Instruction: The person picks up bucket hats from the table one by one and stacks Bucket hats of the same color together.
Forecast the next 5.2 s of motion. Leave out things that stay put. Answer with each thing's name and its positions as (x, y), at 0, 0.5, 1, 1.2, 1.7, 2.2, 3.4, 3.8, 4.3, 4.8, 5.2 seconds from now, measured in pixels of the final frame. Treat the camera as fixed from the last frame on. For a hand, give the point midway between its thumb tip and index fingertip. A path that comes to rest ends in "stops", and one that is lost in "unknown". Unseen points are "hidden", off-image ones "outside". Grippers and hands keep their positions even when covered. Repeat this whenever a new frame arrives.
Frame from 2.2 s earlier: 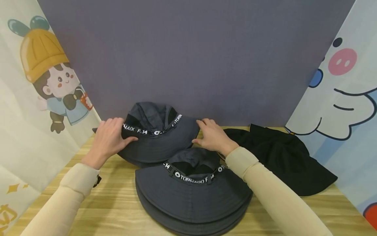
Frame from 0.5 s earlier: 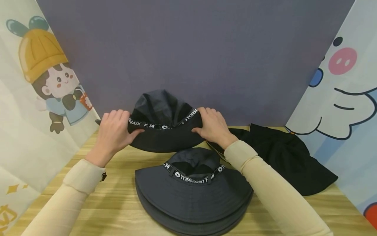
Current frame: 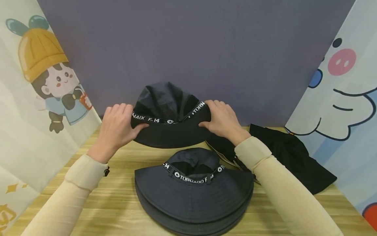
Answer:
gray bucket hat with lettered band: (168, 121) (173, 118) (178, 127) (180, 131) (184, 143) (188, 154) (194, 172) (194, 178) (195, 183) (195, 184) (191, 190)
left hand: (139, 122) (141, 114) (146, 120) (149, 122) (155, 131) (161, 137) (171, 156) (170, 161) (170, 163) (172, 169) (167, 173)
right hand: (203, 114) (209, 109) (214, 116) (215, 119) (217, 131) (219, 144) (228, 164) (227, 170) (228, 175) (228, 179) (225, 186)

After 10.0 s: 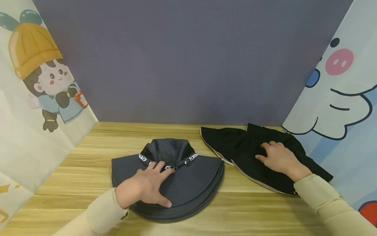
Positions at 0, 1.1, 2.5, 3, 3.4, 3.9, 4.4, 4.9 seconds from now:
gray bucket hat with lettered band: (169, 174) (155, 163) (140, 151) (136, 145) (133, 142) stops
stack of gray bucket hats: (171, 214) (157, 199) (142, 182) (138, 174) (136, 171) (129, 168) stops
left hand: (174, 189) (163, 176) (149, 161) (144, 154) (142, 152) (157, 151) (180, 150) (197, 147)
right hand: (262, 153) (287, 148) unknown

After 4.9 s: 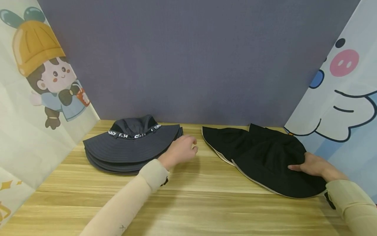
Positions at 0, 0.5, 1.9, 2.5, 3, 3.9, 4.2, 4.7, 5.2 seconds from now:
black bucket hat with beige trim: (280, 164) (280, 164) (278, 165) (272, 166) (264, 163) (240, 163) (230, 165) (216, 168) (206, 175)
left hand: (198, 147) (215, 150) (246, 161) (246, 163) (240, 158) (214, 158) (202, 158) (186, 160) (175, 165)
right hand: (302, 160) (301, 161) (299, 161) (296, 157) (288, 152) (261, 153) (250, 155) (237, 159) (229, 164)

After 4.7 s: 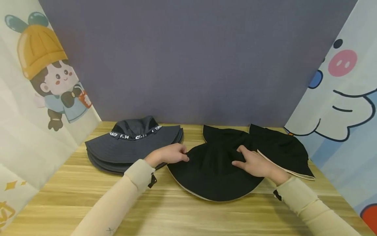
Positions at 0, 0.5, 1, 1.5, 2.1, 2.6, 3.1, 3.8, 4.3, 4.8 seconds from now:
black bucket hat with beige trim: (216, 168) (206, 175) (199, 184) (198, 187) stops
black bucket hat with beige trim: (231, 138) (231, 138) (231, 138) (231, 138) (231, 138) (231, 138) (231, 138) (231, 138) (232, 147) (230, 148)
left hand: (186, 160) (175, 166) (167, 175) (166, 182) (180, 178) (193, 197) stops
right hand: (237, 159) (229, 163) (224, 171) (224, 177) (224, 177) (225, 177) (238, 163) (253, 158) (253, 160) (254, 154)

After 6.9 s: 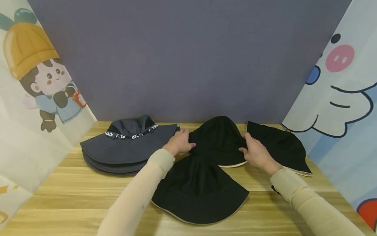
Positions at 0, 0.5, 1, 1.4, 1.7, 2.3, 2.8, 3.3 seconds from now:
black bucket hat with beige trim: (219, 142) (219, 141) (218, 138) (216, 135) (215, 130) (213, 130) (209, 136) (206, 140)
left hand: (193, 137) (194, 138) (194, 135) (193, 130) (191, 126) (187, 126) (182, 133) (179, 137)
right hand: (244, 143) (245, 142) (244, 138) (243, 136) (242, 132) (242, 129) (239, 133) (237, 137)

